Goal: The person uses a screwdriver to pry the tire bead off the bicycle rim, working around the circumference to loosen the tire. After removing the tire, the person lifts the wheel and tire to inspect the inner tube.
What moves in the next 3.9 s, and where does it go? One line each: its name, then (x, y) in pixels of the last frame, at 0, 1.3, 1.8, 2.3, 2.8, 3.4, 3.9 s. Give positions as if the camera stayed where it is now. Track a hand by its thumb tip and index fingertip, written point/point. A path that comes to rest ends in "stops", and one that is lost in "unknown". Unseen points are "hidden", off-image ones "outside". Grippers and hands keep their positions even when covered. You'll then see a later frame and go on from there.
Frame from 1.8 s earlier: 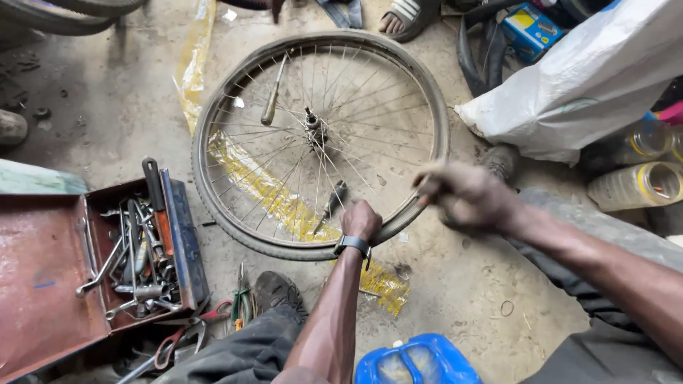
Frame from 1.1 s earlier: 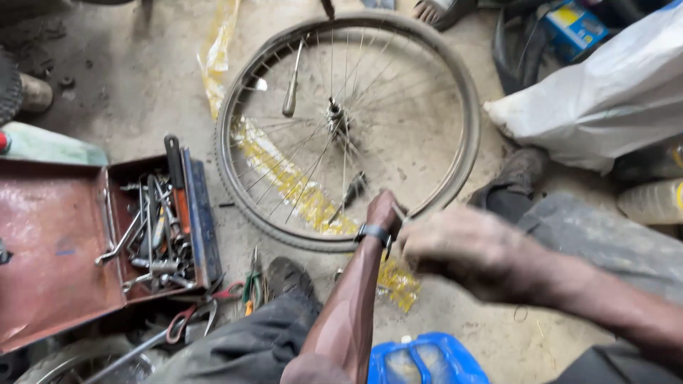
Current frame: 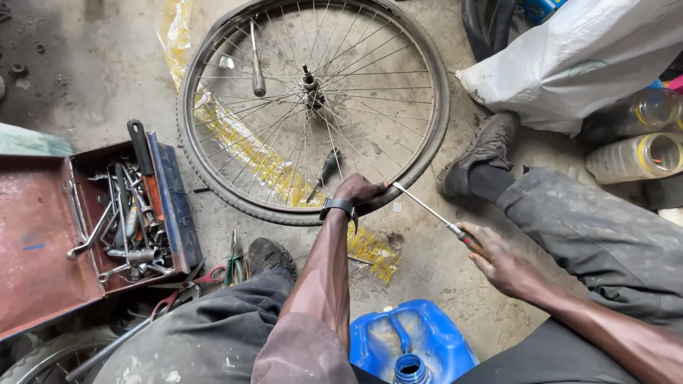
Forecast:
bicycle wheel with grey tire: (314, 109) (323, 102) (320, 96) (319, 95) (307, 112) (314, 106) (315, 100)
long screwdriver with orange-brown wooden handle: (450, 226) (419, 138) (349, 122) (318, 107) (404, 116) (461, 185) (435, 223)
left hand: (387, 189)/(374, 199) (380, 204)/(366, 198) (381, 203)/(349, 181) (379, 199)/(349, 181) (396, 189)/(371, 188) (379, 189)/(365, 181) (380, 196)/(369, 195)
right hand: (476, 259)/(462, 227) (411, 136)/(409, 120) (320, 95)/(331, 85) (265, 81)/(273, 82) (390, 102)/(399, 96) (480, 198)/(474, 181) (458, 261)/(456, 236)

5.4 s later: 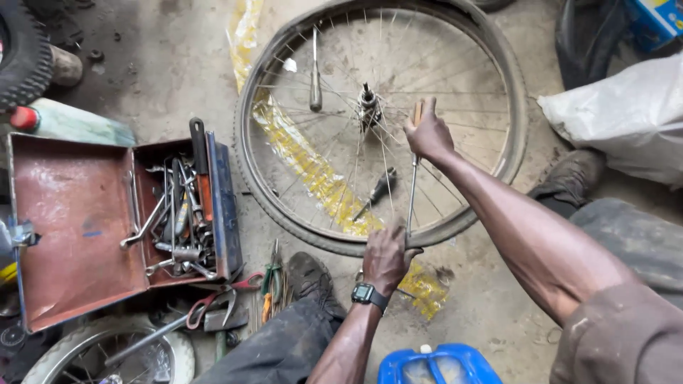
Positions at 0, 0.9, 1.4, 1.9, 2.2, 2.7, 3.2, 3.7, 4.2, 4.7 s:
bicycle wheel with grey tire: (380, 122) (378, 120) (374, 120) (377, 131) (381, 135) (372, 137) (375, 123) (376, 114) (368, 116) (378, 120)
long screwdriver with orange-brown wooden handle: (415, 165) (399, 163) (507, 107) (578, 265) (567, 269) (551, 287) (493, 158) (388, 111) (483, 208) (466, 192)
left hand: (417, 248)/(402, 229) (402, 249)/(398, 235) (412, 246)/(397, 239) (418, 249)/(401, 247) (419, 251)/(402, 247) (415, 251)/(402, 245) (402, 246)/(396, 236) (401, 237)/(395, 232) (441, 236)/(426, 223) (432, 235)/(422, 225)
right hand: (407, 119)/(424, 99) (385, 110)/(392, 109) (490, 98)/(491, 103) (607, 300)/(597, 266) (598, 305)/(586, 266) (577, 324)/(568, 285) (485, 138)/(510, 100) (363, 83)/(363, 68) (470, 224)/(472, 201) (453, 223)/(466, 196)

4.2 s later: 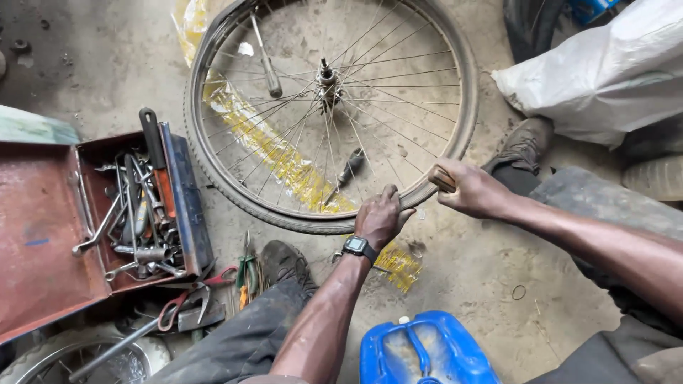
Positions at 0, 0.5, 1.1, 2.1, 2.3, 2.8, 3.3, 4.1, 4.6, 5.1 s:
bicycle wheel with grey tire: (331, 101) (341, 105) (348, 100) (334, 107) (337, 106) (335, 103) (338, 104) (335, 102) (347, 104) (332, 104)
long screwdriver with orange-brown wooden handle: (446, 182) (431, 170) (449, 154) (489, 245) (476, 264) (444, 265) (398, 127) (438, 116) (516, 236) (476, 255)
left hand: (411, 215)/(395, 204) (402, 215)/(392, 206) (354, 215)/(361, 199) (384, 218)/(386, 203) (386, 221)/(387, 203) (388, 216)/(390, 201) (383, 214)/(389, 206) (412, 210)/(392, 205) (377, 215)/(384, 189) (387, 230)/(375, 213)
right hand: (435, 199)/(436, 177) (420, 201)/(431, 174) (438, 186)/(445, 157) (504, 265)/(502, 234) (495, 294)/(486, 272) (459, 301)/(445, 265) (381, 78)/(388, 90) (432, 96)/(456, 68) (529, 248)/(549, 224) (491, 289)/(505, 272)

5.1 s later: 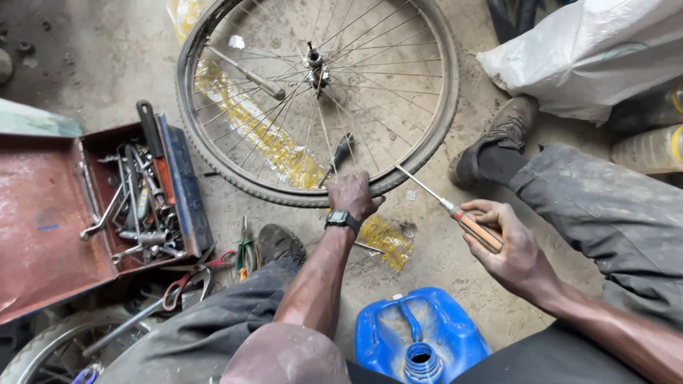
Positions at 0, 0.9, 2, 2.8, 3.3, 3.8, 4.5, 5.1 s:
long screwdriver with orange-brown wooden handle: (451, 209) (421, 200) (395, 73) (476, 203) (467, 217) (449, 156) (414, 115) (438, 205)
left hand: (375, 203)/(363, 188) (369, 198)/(360, 193) (400, 185)/(377, 174) (379, 201)/(372, 179) (387, 195)/(378, 178) (387, 193)/(376, 175) (390, 188)/(372, 180) (391, 188)/(368, 187)
right hand: (466, 239)/(477, 222) (434, 218)/(428, 198) (397, 66)/(405, 49) (494, 229)/(492, 209) (485, 238)/(484, 210) (453, 138)/(447, 135) (404, 135)/(409, 118) (442, 227)/(432, 223)

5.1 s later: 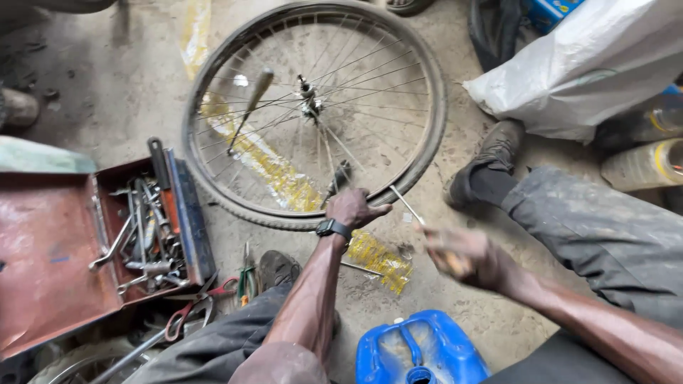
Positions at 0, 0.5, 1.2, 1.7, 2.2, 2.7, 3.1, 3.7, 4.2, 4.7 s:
bicycle wheel with grey tire: (314, 115) (323, 112) (318, 120) (326, 116) (315, 119) (310, 107) (314, 97) (311, 97) (290, 112) (274, 110)
long screwdriver with orange-brown wooden handle: (426, 228) (375, 128) (414, 240) (411, 232) stops
screwdriver with olive-grey handle: (251, 109) (251, 109) (251, 109) (251, 109) (224, 108) (187, 93) (184, 109) (178, 107) (157, 82) (147, 80)
left hand: (388, 208)/(366, 208) (383, 221)/(368, 209) (356, 226)/(355, 220) (365, 235)/(352, 229) (276, 238)/(305, 224) (268, 237)/(301, 220) (264, 224)/(298, 204) (264, 221)/(296, 205) (247, 212)/(264, 195) (244, 195)/(261, 176)
right hand: (435, 249)/(425, 244) (354, 103)/(373, 105) (396, 245)/(407, 240) (397, 212)/(391, 190) (376, 225)/(380, 201) (330, 202)/(349, 209) (311, 173)/(337, 177) (303, 189)/(330, 189) (285, 184)/(310, 192) (270, 170)/(290, 169)

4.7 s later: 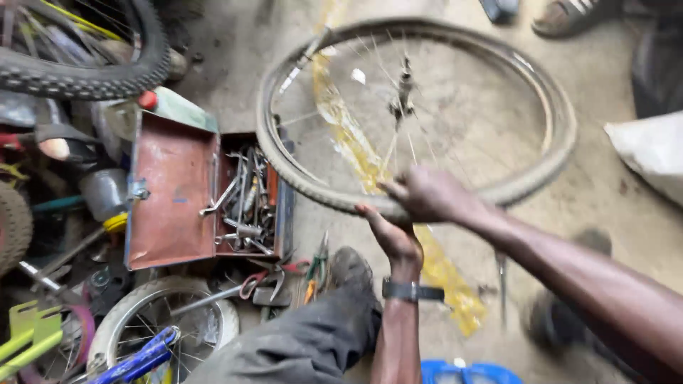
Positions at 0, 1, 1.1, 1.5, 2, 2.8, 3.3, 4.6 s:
bicycle wheel with grey tire: (414, 117) outside outside outside outside outside outside (580, 291)
screwdriver with olive-grey handle: (304, 61) (330, 27) stops
left hand: (361, 194)/(374, 176) outside outside outside outside (334, 27)/(346, 35) outside outside/(440, 302)
right hand: (392, 177)/(407, 179) outside outside outside outside outside outside/(405, 16) (512, 169)/(570, 209)

